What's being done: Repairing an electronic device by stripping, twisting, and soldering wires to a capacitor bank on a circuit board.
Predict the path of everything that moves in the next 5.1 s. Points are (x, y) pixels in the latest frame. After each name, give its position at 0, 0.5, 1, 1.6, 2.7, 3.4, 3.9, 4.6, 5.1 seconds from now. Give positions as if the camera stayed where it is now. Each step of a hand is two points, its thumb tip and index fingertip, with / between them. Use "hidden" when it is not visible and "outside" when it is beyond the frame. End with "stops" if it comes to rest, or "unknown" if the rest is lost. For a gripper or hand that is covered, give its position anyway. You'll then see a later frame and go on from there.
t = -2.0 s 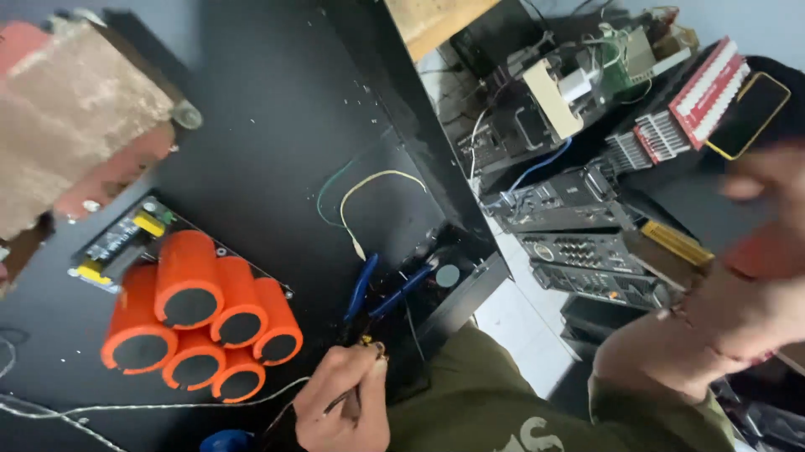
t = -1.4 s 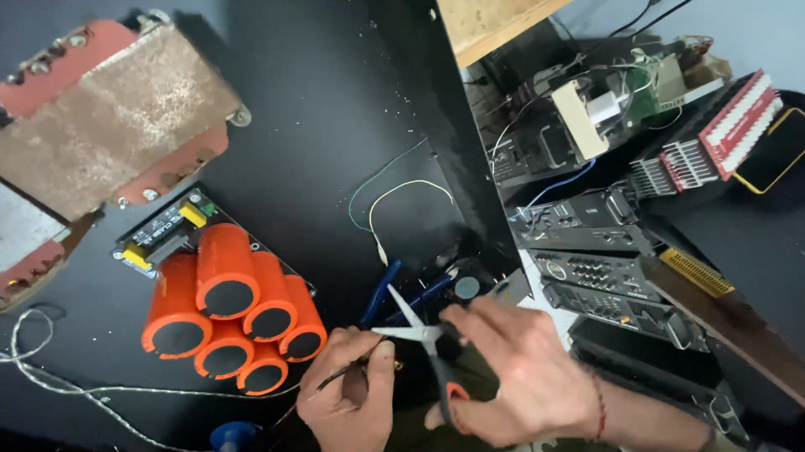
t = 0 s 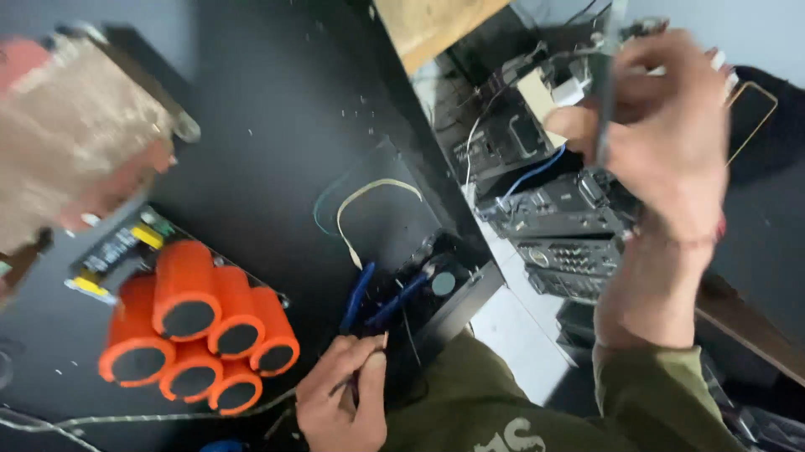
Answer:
scissors with red and black handles: (606, 94) outside hidden hidden hidden outside outside hidden hidden
black wire with stripped copper ends: (356, 372) (348, 387) (382, 415) (319, 436) (310, 446) (327, 419) (341, 399) (390, 348) (393, 323)
left hand: (378, 358)/(385, 343) (358, 383)/(351, 331) (409, 404)/(416, 362) (341, 378)/(350, 365) (333, 383)/(350, 378) (366, 379)/(379, 387) (377, 379)/(385, 338) (386, 347)/(392, 318) (380, 329)/(382, 303)
right hand: (550, 121)/(609, 72) outside unknown

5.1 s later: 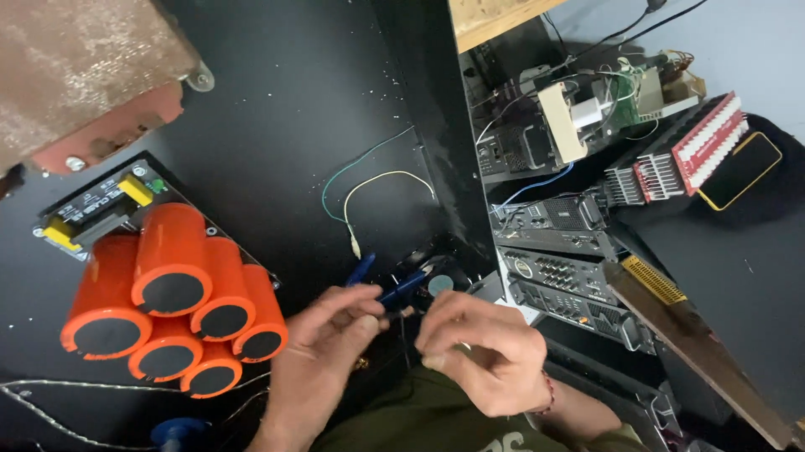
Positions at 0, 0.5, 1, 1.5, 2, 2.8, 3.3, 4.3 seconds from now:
black wire with stripped copper ends: (390, 315) (398, 321) (394, 327) (395, 330) (395, 332) (387, 327) (386, 327) (370, 329)
left hand: (376, 319)/(382, 292) (397, 329)/(404, 305) (388, 333)/(395, 318) (388, 335)/(396, 319) (388, 336)/(396, 323) (381, 331)/(387, 322) (380, 332)/(385, 320) (362, 331)/(367, 313)
right hand: (426, 350)/(427, 353) (408, 318)/(411, 312) (408, 322)/(402, 322) (405, 320)/(403, 325) (403, 324)/(400, 332) (400, 316)/(395, 323) (403, 314)/(398, 318) (387, 324)/(389, 323)

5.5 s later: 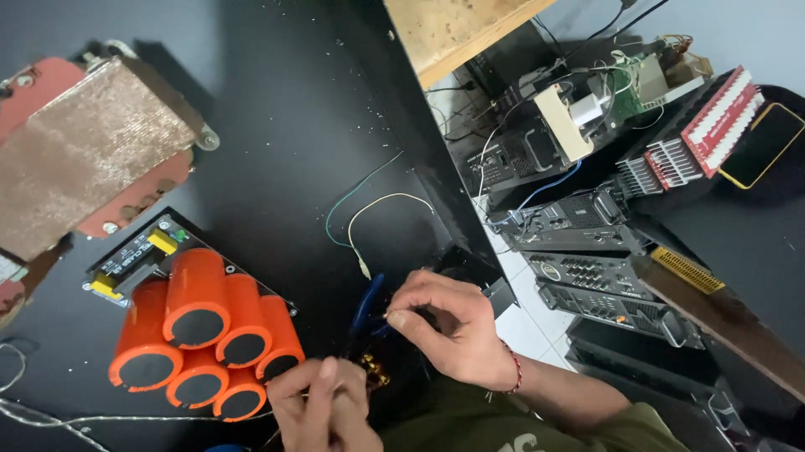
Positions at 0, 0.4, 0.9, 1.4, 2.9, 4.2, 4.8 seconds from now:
black wire with stripped copper ends: (346, 357) (378, 326) (383, 321) (386, 321) (384, 335) (394, 349) (392, 354)
left hand: (341, 377)/(338, 358) (366, 332)/(373, 310) (355, 328)/(375, 312) (378, 327)/(383, 312) (382, 339)/(396, 330) (392, 350)/(399, 345) (382, 348)/(393, 343)
right hand: (393, 314)/(389, 316) (399, 323)/(393, 325) (398, 316)/(395, 312) (396, 312)/(394, 312) (394, 322)/(393, 327) (409, 340)/(414, 337) (409, 321)/(408, 332)

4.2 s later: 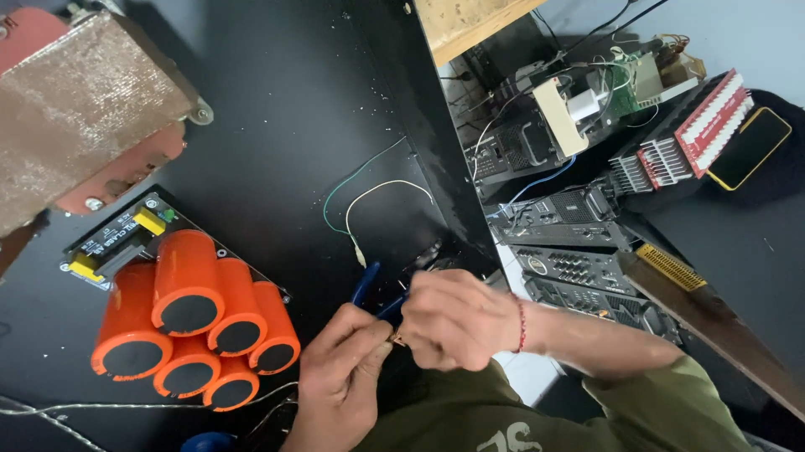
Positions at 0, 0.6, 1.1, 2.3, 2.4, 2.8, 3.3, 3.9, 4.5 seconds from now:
black wire with stripped copper ends: (391, 339) (389, 343) (385, 335) (387, 334) (382, 329) (390, 334) (391, 330) (392, 320) (396, 330)
left hand: (389, 339)/(397, 334) (378, 338)/(390, 333) (381, 337)/(391, 337) (382, 335)/(391, 335) (386, 334)/(394, 341) (387, 334)/(398, 330) (385, 336)/(391, 323) (387, 332)/(396, 316) (388, 331)/(396, 332)
right hand: (408, 329)/(412, 327) (410, 311)/(408, 321) (412, 341)/(400, 327) (431, 336)/(414, 330) (409, 349)/(391, 329) (405, 324)/(402, 320) (419, 298)/(412, 317) (410, 296)/(426, 314) (422, 319)/(419, 325)

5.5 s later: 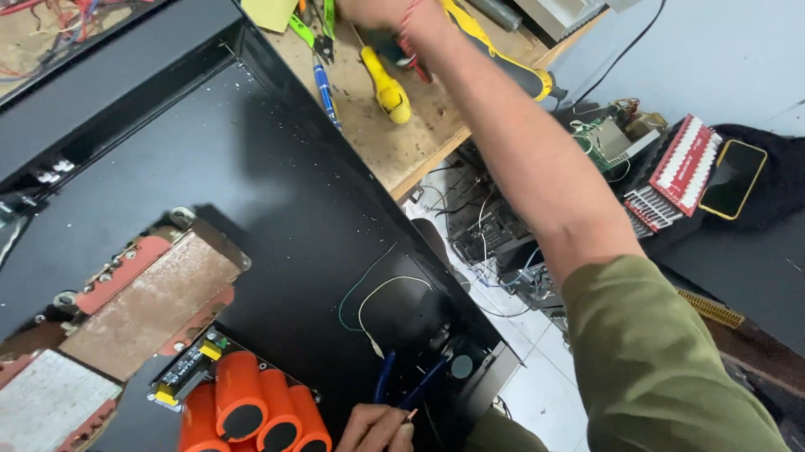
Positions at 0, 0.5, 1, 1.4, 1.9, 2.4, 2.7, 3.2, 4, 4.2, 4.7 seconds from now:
black wire with stripped copper ends: (406, 419) (403, 412) (411, 416) (408, 413) (408, 434) (409, 434) (408, 432) (428, 444) (402, 424) (405, 425) (410, 427)
combination pliers with worn teal handles: hidden (373, 49) (606, 192) (564, 342) (496, 391) (479, 396) (482, 398) (504, 437) (470, 390) (467, 392) (477, 398)
left hand: (409, 418)/(413, 414) (405, 412)/(411, 407) (411, 418)/(419, 404) (406, 421)/(417, 408) (404, 434)/(415, 426) (405, 437)/(412, 424) (406, 434)/(409, 423) (411, 439)/(425, 449) (401, 428)/(415, 422) (405, 429)/(417, 421) (410, 433)/(416, 424)

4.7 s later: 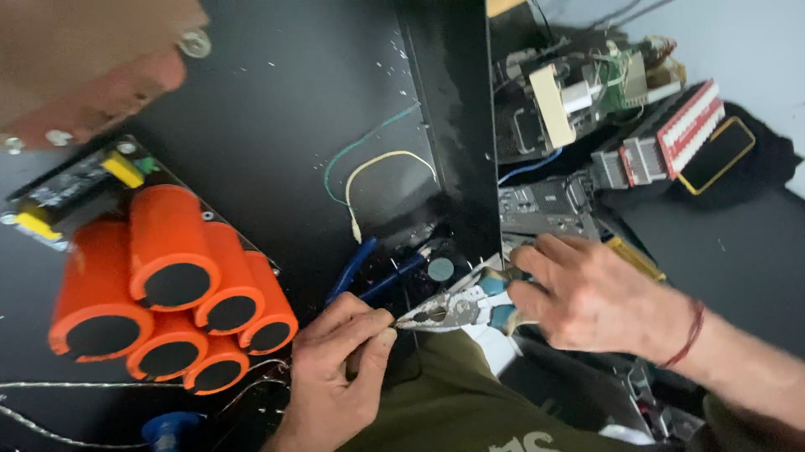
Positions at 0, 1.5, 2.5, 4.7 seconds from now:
black wire with stripped copper ends: (391, 325) (387, 329) (377, 308) (403, 334)
combination pliers with worn teal handles: (468, 308) (465, 296) (600, 110) hidden
left hand: (390, 332)/(399, 323) (387, 336)/(398, 325) (375, 318)/(388, 293) (397, 335)/(411, 315)
right hand: (500, 304)/(532, 303) (528, 298)/(548, 286) (665, 155)/(699, 176) unknown

